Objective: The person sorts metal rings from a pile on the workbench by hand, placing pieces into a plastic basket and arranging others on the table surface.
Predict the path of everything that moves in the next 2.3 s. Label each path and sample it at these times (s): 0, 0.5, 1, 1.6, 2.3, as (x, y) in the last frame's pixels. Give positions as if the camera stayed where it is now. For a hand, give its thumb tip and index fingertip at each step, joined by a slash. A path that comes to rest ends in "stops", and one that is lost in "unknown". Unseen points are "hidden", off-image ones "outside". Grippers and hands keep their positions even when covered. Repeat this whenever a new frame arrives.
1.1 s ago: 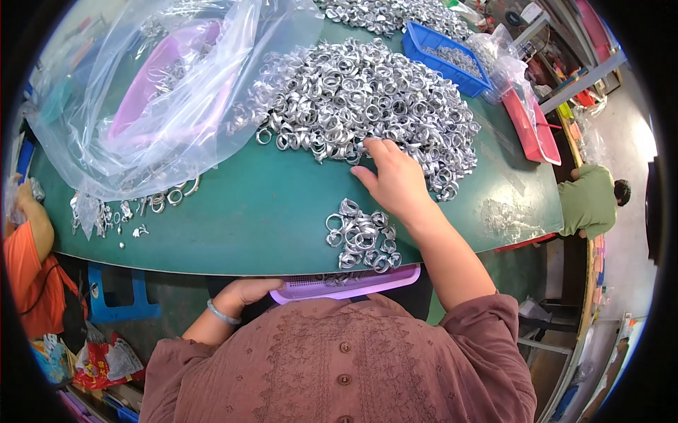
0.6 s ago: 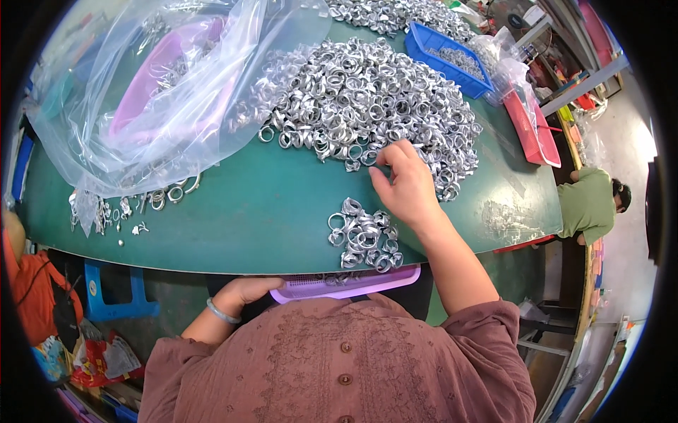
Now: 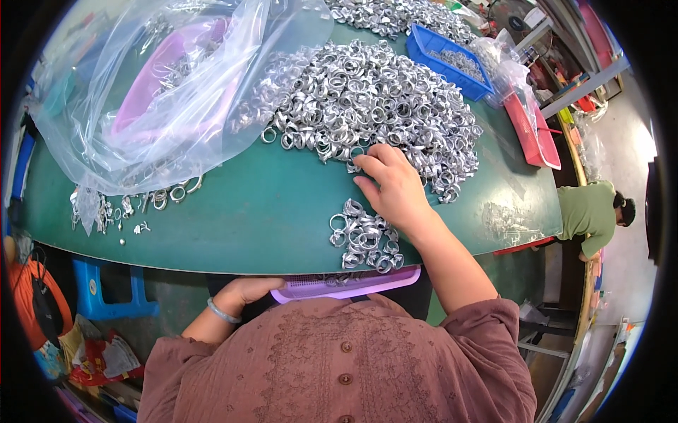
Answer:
silver metal ring: (369, 184) (368, 206) (368, 206) hidden hidden
right hand: (361, 179)/(360, 162) (351, 172)/(361, 159) (353, 162)/(359, 157) (366, 169)/(372, 155) (347, 202)/(350, 193)

